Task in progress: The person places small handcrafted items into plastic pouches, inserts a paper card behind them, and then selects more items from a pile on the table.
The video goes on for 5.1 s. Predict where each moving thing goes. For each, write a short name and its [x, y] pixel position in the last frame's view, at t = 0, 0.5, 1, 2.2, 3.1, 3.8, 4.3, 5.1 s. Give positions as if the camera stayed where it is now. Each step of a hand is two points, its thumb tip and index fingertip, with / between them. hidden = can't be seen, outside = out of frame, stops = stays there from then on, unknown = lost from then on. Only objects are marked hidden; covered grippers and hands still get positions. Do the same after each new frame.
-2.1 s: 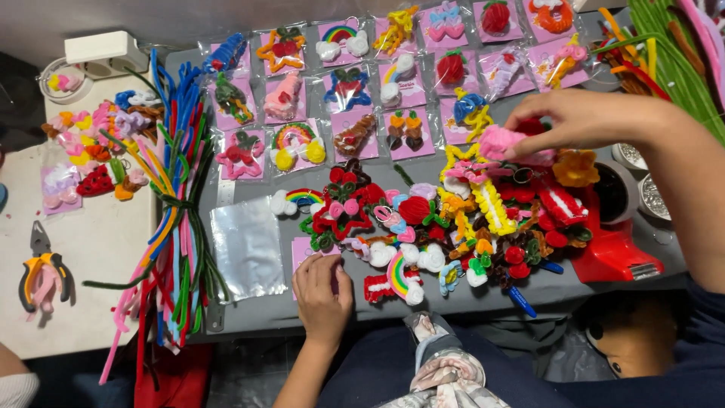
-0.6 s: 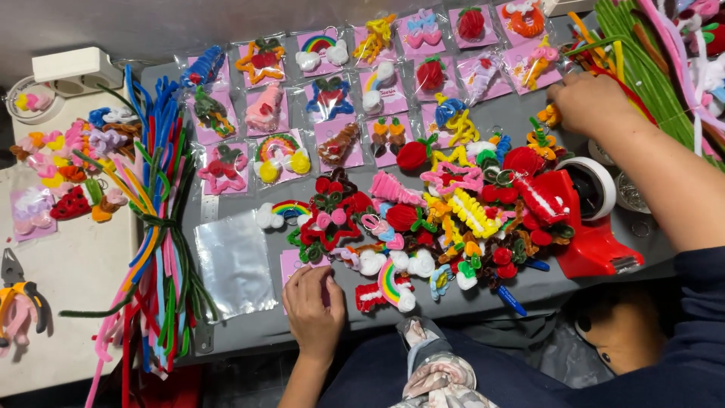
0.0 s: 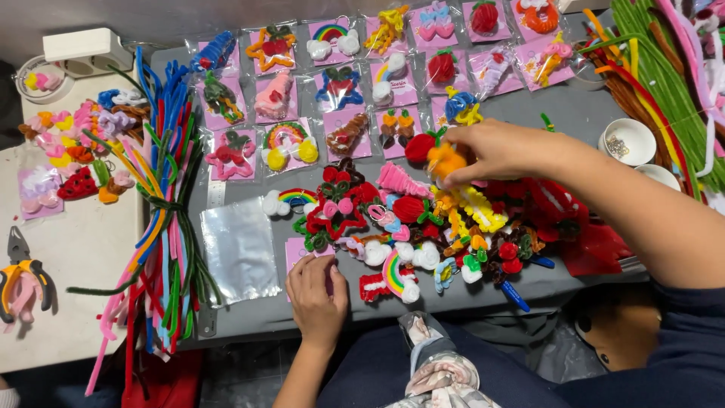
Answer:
orange pipe-cleaner tulip charm: [445, 162] [426, 179] [430, 172] stops
orange and white pipe-cleaner charm: [548, 126] [548, 126] [548, 126] [380, 154] [371, 175] stops
right hand: [445, 188]/[450, 162] [429, 166]/[415, 153] [527, 125]/[533, 112] [399, 177]/[386, 170] [515, 130]/[510, 127] [527, 137]/[516, 143] [513, 134]/[500, 138] [550, 151]/[536, 148]

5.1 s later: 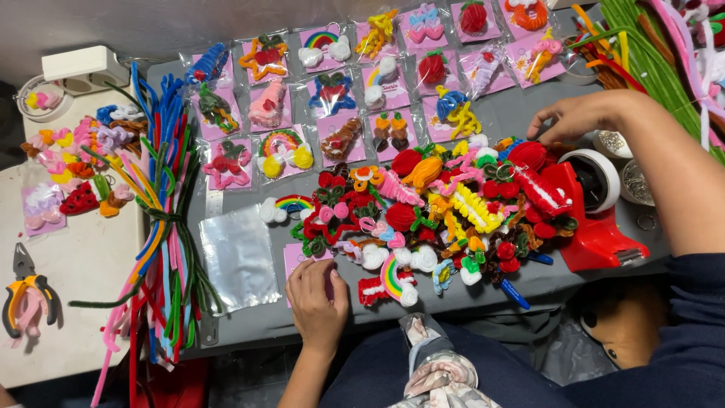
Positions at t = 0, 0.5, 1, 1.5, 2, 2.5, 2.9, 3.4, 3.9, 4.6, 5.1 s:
red pipe-cleaner tulip with green leaves: hidden [550, 142] [555, 125] [486, 180] [477, 191] stops
pink printed paper card: [296, 257] [296, 257] [296, 257] [296, 257] [296, 257] [296, 257] [296, 257] [296, 257] [296, 257] [297, 253] [356, 234]
clear plastic pouch: [239, 258] [239, 258] [239, 258] [239, 258] [239, 258] [239, 258] [239, 258] [236, 248] [230, 244] [199, 239] [286, 276]
left hand: [332, 275]/[331, 263] [333, 275]/[331, 264] [332, 274]/[332, 263] [296, 288]/[297, 277] [219, 244]/[197, 237] [219, 244]/[197, 238] [208, 245]/[200, 239] [203, 241]/[201, 239] [195, 240]/[194, 237] [178, 245]/[179, 241] [269, 257]/[277, 257]
right hand: [544, 145]/[530, 143] [552, 144]/[536, 145] [561, 139]/[556, 119] [483, 191]/[495, 172] [447, 197]/[463, 161] [339, 297]/[329, 279] [333, 289]/[328, 267] [321, 275]/[324, 274] [335, 299]/[320, 251] [328, 241]/[324, 233] [392, 214]/[384, 211]

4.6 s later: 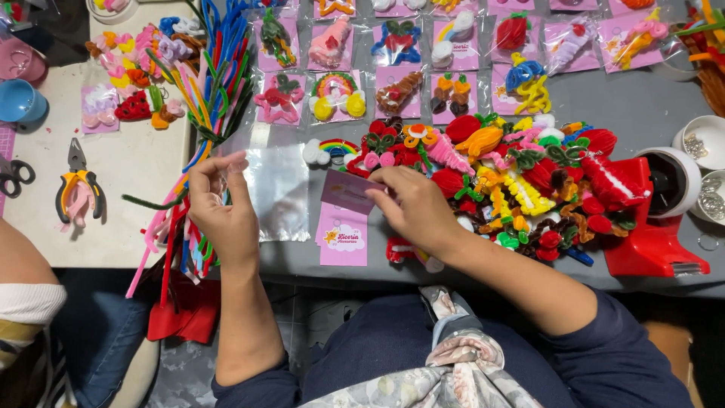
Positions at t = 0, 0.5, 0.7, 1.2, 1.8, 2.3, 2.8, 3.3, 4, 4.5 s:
pink printed paper card: [351, 192] [422, 179] [423, 191] [424, 188] [412, 184] [479, 134] [490, 155] [423, 189] [417, 206] [416, 200]
clear plastic pouch: [256, 159] [333, 213] [399, 233] [409, 224] [402, 227] [410, 204] [418, 209] [417, 201] [417, 214] [419, 210]
left hand: [230, 164]/[231, 161] [316, 194]/[324, 196] [380, 226]/[388, 224] [398, 219]/[404, 218] [385, 219]/[395, 222] [386, 204]/[395, 203] [393, 205]/[398, 204] [395, 193]/[401, 188] [397, 189]/[403, 187] [400, 197]/[404, 186]
right hand: [371, 194]/[369, 185] [445, 178]/[438, 173] [439, 187]/[430, 182] [440, 178]/[434, 168] [446, 186]/[436, 180] [497, 142]/[504, 114] [513, 149]/[510, 122] [455, 172]/[444, 163] [443, 190]/[433, 189] [441, 185]/[425, 179]

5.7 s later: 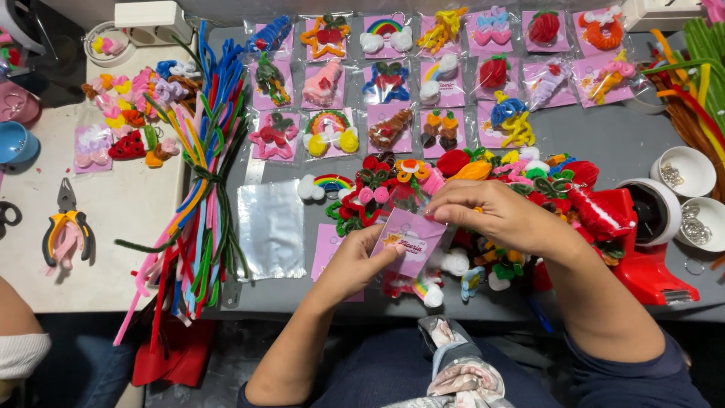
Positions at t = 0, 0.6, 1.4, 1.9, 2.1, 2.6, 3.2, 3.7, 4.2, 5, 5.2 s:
pink printed paper card: [408, 241] [407, 248] [406, 263] [337, 212] [333, 187] [337, 153] [336, 158] [349, 147] [347, 148] [332, 153] [330, 164]
clear plastic pouch: [411, 239] [410, 245] [407, 256] [336, 204] [332, 180] [336, 147] [335, 151] [348, 140] [346, 141] [332, 146] [331, 155]
lilac flower charm with orange center: hidden hidden hidden [383, 234] [383, 234] [383, 234] [380, 235] [376, 231] [404, 200] [405, 213] [406, 211]
left hand: [403, 249]/[410, 235] [405, 257]/[412, 238] [407, 259]/[413, 246] [336, 202]/[334, 207] [321, 169]/[319, 183] [316, 139]/[322, 138] [322, 141]/[327, 142] [332, 132]/[337, 135] [334, 129]/[339, 133] [316, 138]/[319, 143] [317, 144]/[322, 150]
right hand: [433, 210]/[422, 221] [433, 235]/[430, 225] [425, 234]/[407, 227] [448, 182]/[437, 160] [439, 191]/[428, 175] [419, 211]/[415, 208] [384, 238]/[399, 232] [382, 227]/[390, 231] [409, 200]/[399, 182] [406, 205]/[395, 199] [407, 202]/[397, 198]

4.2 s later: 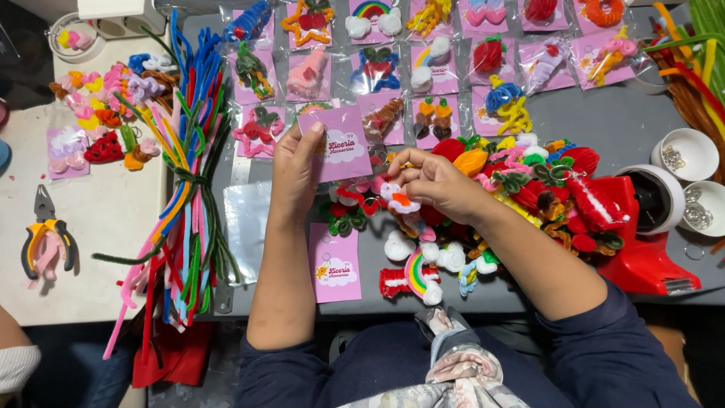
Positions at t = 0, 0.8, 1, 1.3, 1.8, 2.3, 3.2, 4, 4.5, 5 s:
pink printed paper card: [336, 144] [321, 150] [319, 163] [323, 185] [317, 221] [324, 249] [314, 255] [305, 244] [321, 247] [362, 256]
clear plastic pouch: [335, 136] [320, 143] [319, 154] [323, 176] [317, 212] [325, 238] [316, 244] [305, 233] [322, 237] [367, 245]
lilac flower charm with orange center: [399, 197] [400, 211] [402, 209] [405, 206] [403, 207] [440, 204] [452, 212] [460, 212] stops
red star charm with pink cherries: [357, 196] [357, 196] [357, 196] [357, 196] [357, 196] [357, 196] [357, 196] [378, 205] [428, 160] [421, 158]
left hand: [321, 124]/[327, 128] [303, 135]/[306, 140] [304, 142]/[309, 148] [311, 166]/[317, 170] [307, 204]/[312, 207] [316, 229]/[316, 233] [308, 237]/[310, 240] [292, 230]/[294, 232] [312, 228]/[316, 230] [363, 240]/[364, 241]
right hand: [405, 195]/[393, 176] [401, 201]/[389, 194] [402, 198]/[392, 194] [403, 192]/[396, 191] [402, 192]/[396, 190] [429, 182]/[426, 191] [442, 194]/[445, 192] [373, 198]/[378, 186] [424, 137]/[414, 109] [432, 136]/[424, 118]

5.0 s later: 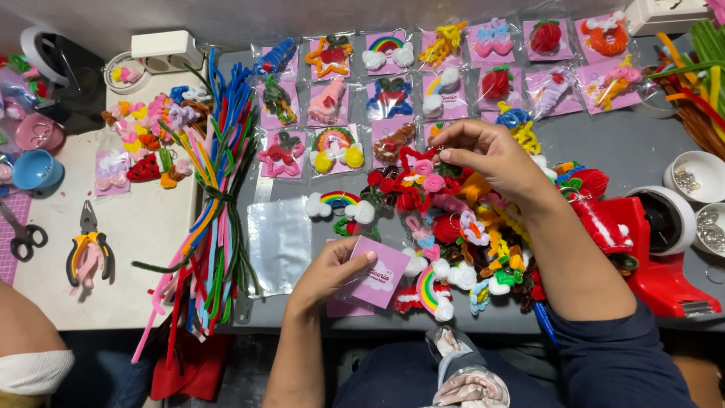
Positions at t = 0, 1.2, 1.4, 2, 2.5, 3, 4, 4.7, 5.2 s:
pink printed paper card: [375, 272] [402, 265] [390, 268] [401, 268] [396, 267] [394, 264] [399, 270] [405, 265] [402, 251]
clear plastic pouch: [379, 262] [411, 249] [398, 253] [411, 250] [405, 252] [404, 249] [407, 252] [412, 244] [414, 233]
red star charm with pink cherries: [423, 177] [421, 214] [437, 178] [440, 164] [444, 181] [442, 190] [423, 219] [423, 231] [428, 226]
left hand: [376, 257]/[377, 258] [398, 248]/[403, 259] [392, 251]/[394, 264] [403, 262]/[403, 266] [399, 260]/[399, 263] [396, 257]/[397, 257] [400, 255]/[397, 262] [408, 243]/[416, 233] [411, 219]/[423, 208]
right hand: [441, 158]/[433, 142] [427, 198]/[418, 190] [458, 151]/[451, 139] [473, 140]/[470, 125] [463, 155]/[460, 140] [456, 165]/[452, 151] [434, 189]/[429, 176] [433, 203]/[427, 192] [435, 198]/[425, 192]

